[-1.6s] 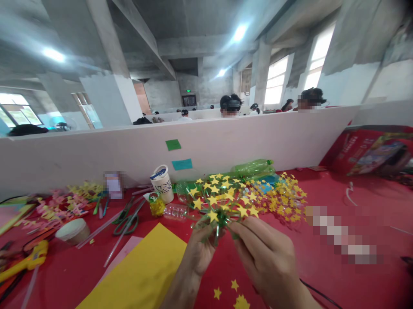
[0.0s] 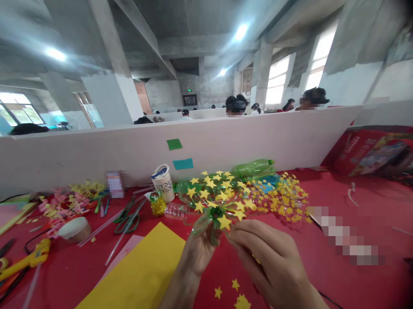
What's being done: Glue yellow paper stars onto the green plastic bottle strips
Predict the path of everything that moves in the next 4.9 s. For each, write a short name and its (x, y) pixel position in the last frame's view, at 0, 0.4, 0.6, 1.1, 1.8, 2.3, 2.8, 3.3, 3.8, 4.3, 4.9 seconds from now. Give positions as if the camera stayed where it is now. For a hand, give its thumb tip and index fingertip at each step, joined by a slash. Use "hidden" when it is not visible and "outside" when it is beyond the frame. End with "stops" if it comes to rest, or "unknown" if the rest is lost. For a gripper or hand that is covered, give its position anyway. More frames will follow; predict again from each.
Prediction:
right hand: (241, 243)/(227, 242) (233, 239)/(226, 232) (232, 238)/(226, 231) (233, 236)/(227, 227) (232, 238)/(226, 242) (231, 239)/(222, 230) (238, 241)/(231, 242) (235, 240)/(229, 223) (239, 249)/(228, 241) (234, 247)/(222, 248) (233, 235)/(227, 231)

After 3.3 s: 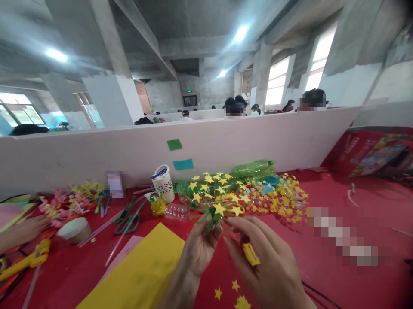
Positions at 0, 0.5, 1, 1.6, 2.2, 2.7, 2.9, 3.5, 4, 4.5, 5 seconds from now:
right hand: (235, 241)/(229, 223) (239, 250)/(228, 241) (234, 247)/(222, 248) (233, 235)/(226, 232) (230, 236)/(221, 227) (229, 233)/(224, 229) (229, 235)/(223, 230) (230, 239)/(224, 237) (231, 237)/(225, 231) (228, 241)/(219, 236) (228, 240)/(220, 222)

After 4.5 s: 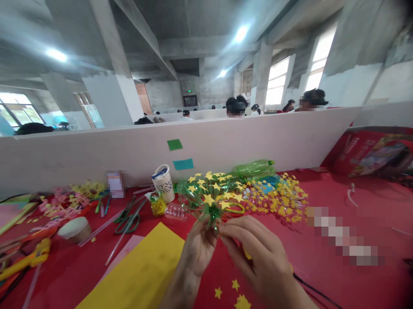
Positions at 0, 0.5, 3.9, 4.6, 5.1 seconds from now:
right hand: (229, 240)/(219, 235) (229, 239)/(220, 221) (238, 245)/(230, 232) (238, 240)/(227, 243) (234, 238)/(223, 234)

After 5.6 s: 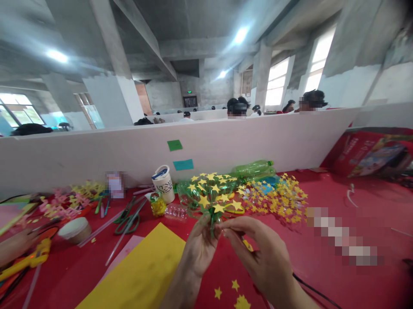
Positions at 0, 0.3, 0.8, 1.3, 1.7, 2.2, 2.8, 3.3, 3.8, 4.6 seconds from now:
right hand: (231, 234)/(225, 229) (230, 234)/(223, 229) (233, 239)/(227, 239) (231, 238)/(221, 224) (235, 236)/(229, 238) (244, 242)/(236, 229) (227, 241)/(219, 245) (241, 237)/(229, 235) (231, 236)/(225, 231) (230, 239)/(222, 237)

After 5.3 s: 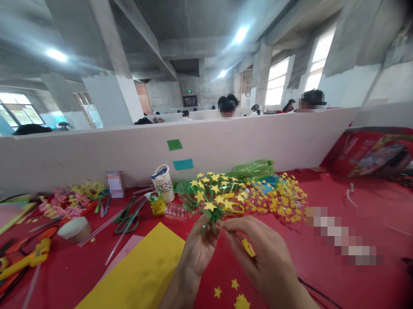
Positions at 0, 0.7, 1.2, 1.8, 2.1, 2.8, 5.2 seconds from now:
right hand: (233, 237)/(223, 232) (234, 249)/(225, 241) (238, 242)/(224, 245) (232, 236)/(225, 228) (232, 237)/(224, 226) (230, 238)/(224, 243) (229, 244)/(223, 247)

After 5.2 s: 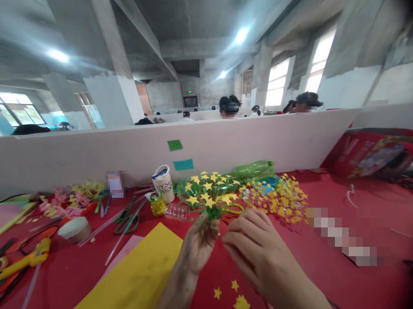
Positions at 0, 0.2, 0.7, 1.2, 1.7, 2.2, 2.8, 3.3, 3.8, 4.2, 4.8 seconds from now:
right hand: (230, 245)/(223, 248) (230, 240)/(221, 244) (237, 242)/(226, 236) (232, 238)/(226, 230) (234, 239)/(229, 245) (231, 237)/(224, 228) (238, 235)/(228, 234) (228, 240)/(220, 230) (230, 236)/(220, 229) (233, 242)/(223, 242) (228, 239)/(218, 236)

